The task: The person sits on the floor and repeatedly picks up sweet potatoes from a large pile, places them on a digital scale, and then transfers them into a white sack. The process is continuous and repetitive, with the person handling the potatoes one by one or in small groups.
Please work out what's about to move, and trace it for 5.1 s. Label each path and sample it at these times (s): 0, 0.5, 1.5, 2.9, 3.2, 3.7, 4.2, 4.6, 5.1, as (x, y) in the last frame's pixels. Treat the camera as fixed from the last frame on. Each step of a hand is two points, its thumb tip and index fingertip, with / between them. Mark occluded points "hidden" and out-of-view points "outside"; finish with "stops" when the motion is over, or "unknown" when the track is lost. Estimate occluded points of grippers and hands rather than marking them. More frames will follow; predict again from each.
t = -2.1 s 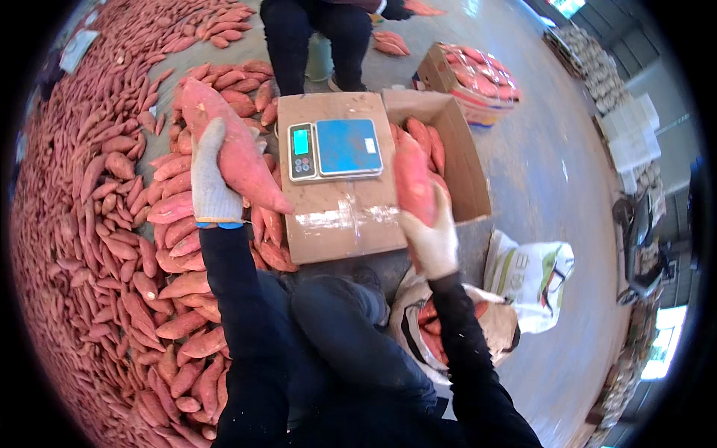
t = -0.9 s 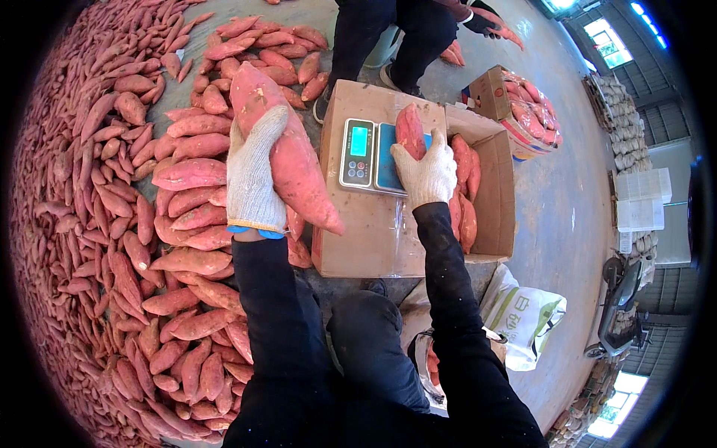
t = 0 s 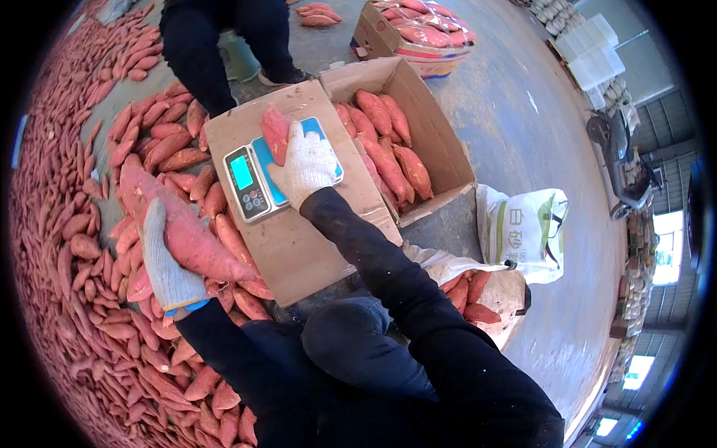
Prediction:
small pink sweet potato: (279, 139) (420, 131) (395, 159) (415, 170) stops
long tapered pink sweet potato: (183, 230) (178, 244) (182, 247) (280, 142) (289, 140) (289, 147) (296, 156) (289, 145) (284, 143)
left hand: (165, 232)/(163, 213) (158, 235)/(154, 218) (168, 234)/(170, 220) (160, 208)/(165, 188) (160, 208)/(164, 187) (154, 211)/(159, 192) (159, 213)/(164, 190) (160, 207)/(168, 185) (156, 208)/(164, 190)
right hand: (274, 167)/(298, 130) (411, 144)/(428, 128) (386, 142)/(398, 142) (280, 173)/(289, 131) (287, 170)/(292, 132) (283, 152)/(304, 111) (285, 137)/(316, 100) (272, 155)/(303, 112) (290, 160)/(314, 125)

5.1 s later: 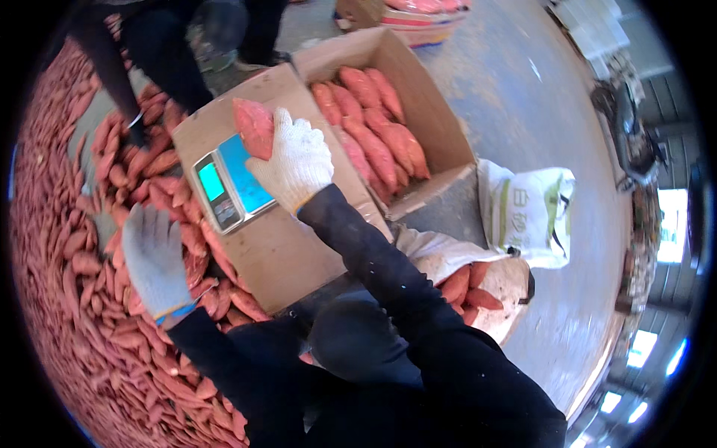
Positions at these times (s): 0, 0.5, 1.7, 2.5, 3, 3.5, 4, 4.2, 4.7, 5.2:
long tapered pink sweet potato: (263, 137) (417, 115) stops
plump pink sweet potato: hidden hidden (459, 286) (450, 288) (305, 293) (185, 282) (163, 237) (149, 243) (147, 261) (168, 239)
slender orange-red sweet potato: hidden hidden hidden hidden hidden (494, 291) (373, 183) (299, 144) (258, 139) (266, 146)
left hand: (134, 229)/(140, 205) (129, 244)/(137, 218) (195, 219)/(210, 184) (477, 279)/(471, 281) (318, 282)/(352, 283) (138, 302)/(144, 292) (107, 275)/(129, 225) (98, 278)/(106, 235) (106, 305)/(98, 271) (122, 277)/(130, 233)
right hand: (268, 157)/(293, 115) (409, 129)/(430, 105) (471, 294)/(471, 297) (500, 303)/(486, 289) (431, 274)/(427, 260) (494, 318)/(488, 298) (399, 190)/(377, 155) (290, 160)/(311, 103) (254, 162)/(267, 110) (250, 144)/(278, 94)

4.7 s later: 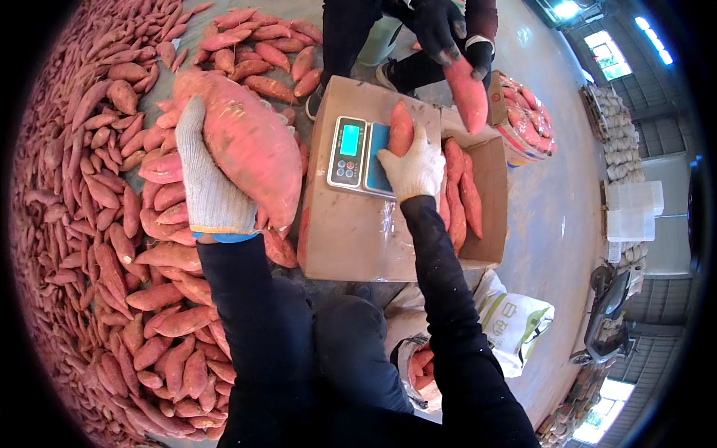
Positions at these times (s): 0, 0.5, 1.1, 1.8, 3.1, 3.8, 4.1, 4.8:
plump pink sweet potato: (244, 146) (268, 147) (240, 149) (257, 156) (237, 153) (288, 107) (311, 101) (319, 124)
slender orange-red sweet potato: (401, 141) (407, 150) (433, 170) (474, 215) (466, 201) hidden hidden hidden
left hand: (191, 135)/(228, 99) (227, 131)/(267, 109) (275, 124)/(309, 131) (260, 122)/(284, 124) (262, 116)/(276, 102) (198, 120)/(262, 82) (198, 124)/(248, 106) (278, 98)/(318, 81)
right hand: (387, 153)/(421, 128) (401, 140)/(437, 125) (420, 185)/(447, 164) (463, 226)/(485, 216) (469, 223)/(478, 212) (334, 156)/(360, 89) (328, 93)/(303, 90) (418, 127)/(393, 109)

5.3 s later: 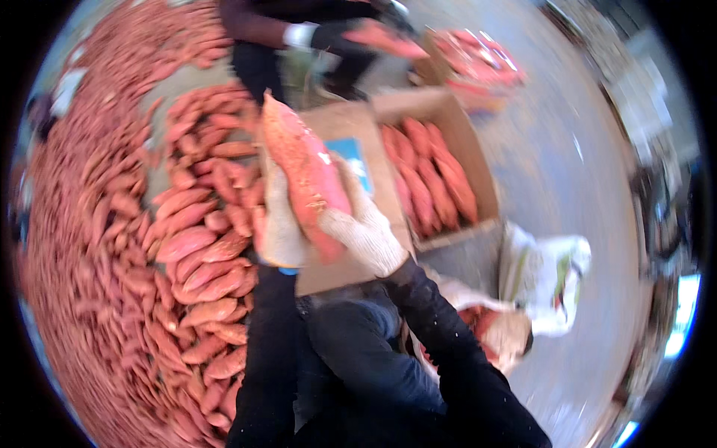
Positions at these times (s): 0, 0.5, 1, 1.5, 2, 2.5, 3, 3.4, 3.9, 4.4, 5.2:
plump pink sweet potato: (305, 174) (343, 175) (340, 159) (335, 164) (332, 166) (320, 163) (430, 197) (435, 182) (404, 145) hidden hidden
left hand: (281, 177)/(292, 165) (209, 173)/(223, 157) (189, 190)/(205, 166) (180, 198)/(195, 172) (183, 195)/(196, 173) (189, 178)/(206, 164) (198, 174)/(216, 163) (178, 189)/(194, 176) (167, 206)/(174, 192) (200, 213)/(207, 194) (182, 315)/(184, 315)
right hand: (326, 213)/(342, 161) (342, 195)/(363, 157) (327, 183)/(332, 144) (324, 169)/(344, 137) (316, 167)/(344, 136) (315, 169)/(330, 142) (454, 188)/(430, 177) (456, 174)/(435, 164) (398, 141)/(414, 134) (397, 132)/(405, 128) (499, 264)/(499, 256)

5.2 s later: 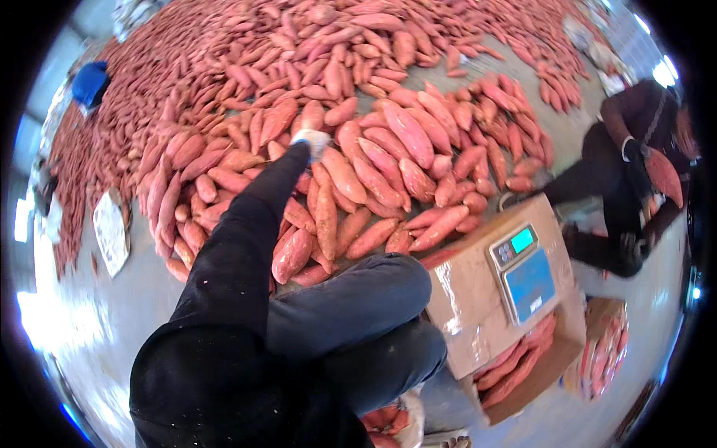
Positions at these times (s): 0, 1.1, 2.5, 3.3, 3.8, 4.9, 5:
large spotted magenta sweet potato: hidden (369, 407) (470, 388) (482, 377) (489, 243) (501, 246) (498, 233)
long orange-pink sweet potato: hidden hidden (399, 387) outside outside (551, 386) (553, 377)
left hand: (325, 144)/(324, 145) (431, 432)/(431, 430) (491, 357)/(493, 390) (481, 364)/(502, 372) (487, 211)/(512, 227) (489, 198)/(524, 226) (484, 191)/(515, 211)
right hand: (465, 441)/(468, 437) (354, 410)/(368, 416) (397, 382)/(406, 388) outside outside/(517, 442) (542, 383)/(539, 388) (554, 369)/(552, 377)

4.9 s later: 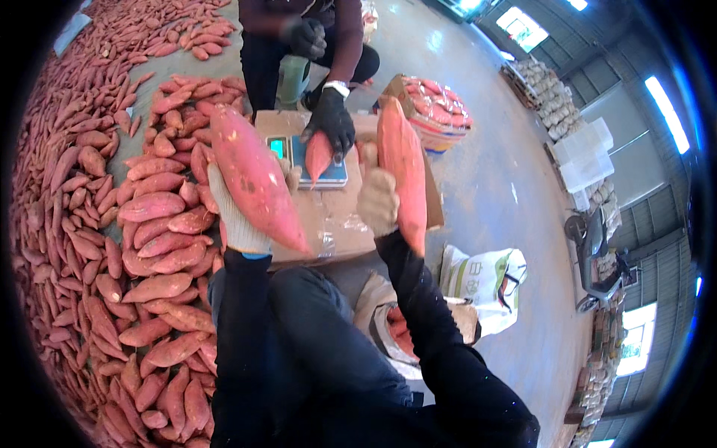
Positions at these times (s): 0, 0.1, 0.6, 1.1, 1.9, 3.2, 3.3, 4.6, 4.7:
large spotted magenta sweet potato: (255, 179) (248, 177) (234, 172) (278, 183) (237, 168) (227, 175) (226, 173) (244, 169) (248, 169)
long orange-pink sweet potato: (402, 174) (393, 170) (385, 178) (311, 169) (325, 146) (319, 147) (317, 145) (363, 196) (364, 196)
left hand: (214, 172)/(252, 153) (209, 173)/(240, 154) (201, 171)/(222, 139) (248, 169)/(262, 152) (212, 167)/(217, 146) (199, 161)/(210, 144) (198, 162)/(209, 146) (232, 147)/(249, 141) (237, 145)/(253, 142)
right hand: (395, 181)/(397, 185) (386, 167)/(391, 171) (405, 166)/(373, 157) (325, 159)/(332, 145) (317, 157)/(341, 146) (305, 152)/(336, 134) (303, 153)/(335, 134) (355, 207)/(375, 198) (359, 205)/(379, 197)

